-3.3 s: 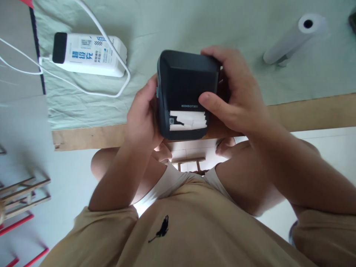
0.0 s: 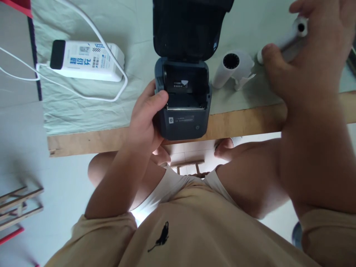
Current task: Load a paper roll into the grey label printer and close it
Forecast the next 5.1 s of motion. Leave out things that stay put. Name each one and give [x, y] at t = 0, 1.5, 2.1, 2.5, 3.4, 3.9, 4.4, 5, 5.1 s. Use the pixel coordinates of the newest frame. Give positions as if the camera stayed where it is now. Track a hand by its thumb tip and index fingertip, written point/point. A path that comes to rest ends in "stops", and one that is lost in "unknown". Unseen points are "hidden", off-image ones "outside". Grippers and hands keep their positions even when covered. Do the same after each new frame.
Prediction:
white paper roll with narrow core: [285, 42] hidden [191, 79] [189, 70] [183, 93] [183, 94] [185, 100] hidden hidden
left hand: [166, 81]/[173, 87] [162, 80]/[173, 84] [165, 80]/[177, 86] [164, 83]/[176, 89] [166, 87]/[175, 86] [176, 96]/[174, 90] [183, 112]/[173, 86] [171, 88]/[178, 81] [171, 89]/[178, 80]

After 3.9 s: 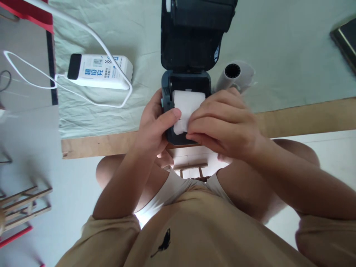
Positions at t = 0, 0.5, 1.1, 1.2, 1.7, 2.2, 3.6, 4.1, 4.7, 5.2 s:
dark grey label printer: [186, 104] [188, 105] [189, 107] [189, 107] [190, 104] [186, 104] [192, 109] [190, 106] [186, 103] [185, 103]
white paper roll with narrow core: [189, 105] [190, 108] hidden hidden hidden hidden [198, 111] [238, 80] [291, 39] [281, 48]
left hand: [181, 105]/[179, 98] [188, 118]/[178, 93] [177, 97]/[183, 89] [178, 99]/[183, 89] [163, 83]/[180, 89] [144, 87]/[171, 94] [180, 98]/[189, 100] [175, 94]/[183, 100] [163, 92]/[173, 99] [161, 90]/[172, 98]
right hand: [188, 132]/[196, 131] [245, 79]/[281, 14] [195, 111]/[223, 126] [194, 113]/[223, 127] [195, 110]/[220, 130] [197, 118]/[222, 131] [198, 108]/[195, 98] unknown

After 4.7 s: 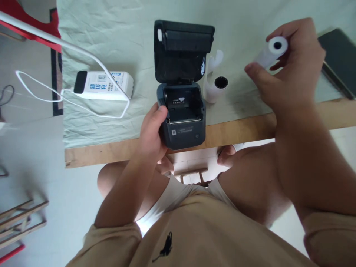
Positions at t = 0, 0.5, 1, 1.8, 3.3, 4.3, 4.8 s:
dark grey label printer: [182, 111] [182, 111] [182, 111] [182, 111] [200, 142] [211, 185] [216, 190]
thin paper roll with wide black core: [216, 88] [218, 87] [221, 89] [217, 88] [209, 129] [211, 189] [216, 190]
white paper roll with narrow core: [270, 54] [262, 62] [262, 62] [262, 62] [262, 62] hidden hidden
left hand: [161, 103]/[171, 109] [159, 101]/[170, 108] [163, 103]/[172, 108] [161, 103]/[173, 103] [186, 130]/[192, 129] [214, 192]/[201, 172] [218, 200]/[204, 172]
right hand: [244, 73]/[263, 46] [211, 97]/[216, 69] [213, 100]/[211, 80] [208, 100]/[205, 81] [217, 137]/[209, 128] [215, 206]/[215, 204] [231, 185]/[233, 162]

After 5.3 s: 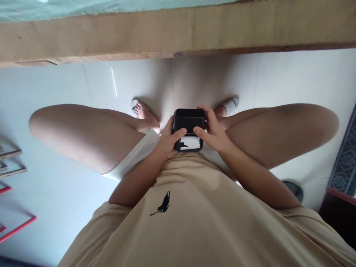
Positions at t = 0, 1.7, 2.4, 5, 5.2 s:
dark grey label printer: [189, 130] [185, 123] [193, 129] hidden [186, 115]
thin paper roll with wide black core: hidden hidden [193, 130] outside outside
left hand: [186, 128]/[181, 117] [169, 106]/[182, 107] [183, 117]/[188, 115] unknown
right hand: [191, 128]/[194, 108] [192, 134]/[199, 100] unknown

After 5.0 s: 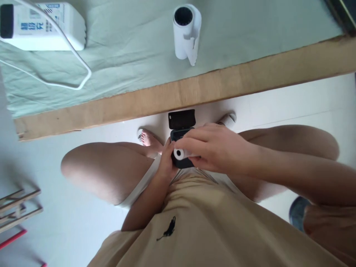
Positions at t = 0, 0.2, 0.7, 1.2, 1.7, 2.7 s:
white paper roll with narrow core: [184, 153] [189, 139] [184, 144] [187, 147] hidden hidden
right hand: [192, 149]/[175, 144] [193, 141]/[187, 137] [185, 155]/[189, 155] [206, 123]/[195, 114] [186, 152]/[178, 129] [194, 154]/[179, 127]

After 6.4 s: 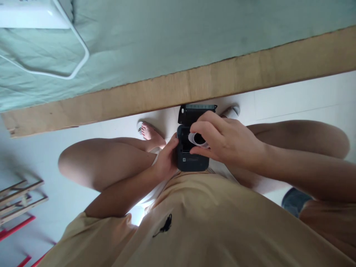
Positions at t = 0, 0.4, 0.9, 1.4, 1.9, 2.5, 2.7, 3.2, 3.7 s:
thin paper roll with wide black core: [197, 139] [191, 140] [190, 136] [191, 142] [195, 148] hidden hidden hidden [200, 143]
left hand: [181, 134]/[187, 135] [184, 136]/[187, 136] [182, 135]/[186, 135] [191, 146]/[186, 137] [197, 161]/[191, 136] [189, 154]/[187, 135] [189, 151]/[186, 133] [183, 134]/[186, 138] [184, 133]/[188, 137]
right hand: [192, 143]/[191, 132] [193, 144]/[185, 139] [199, 132]/[193, 135] [189, 165]/[184, 151] [213, 126]/[209, 119] [191, 146]/[186, 126] [190, 146]/[184, 126] [195, 155]/[184, 135] [213, 141]/[210, 146]

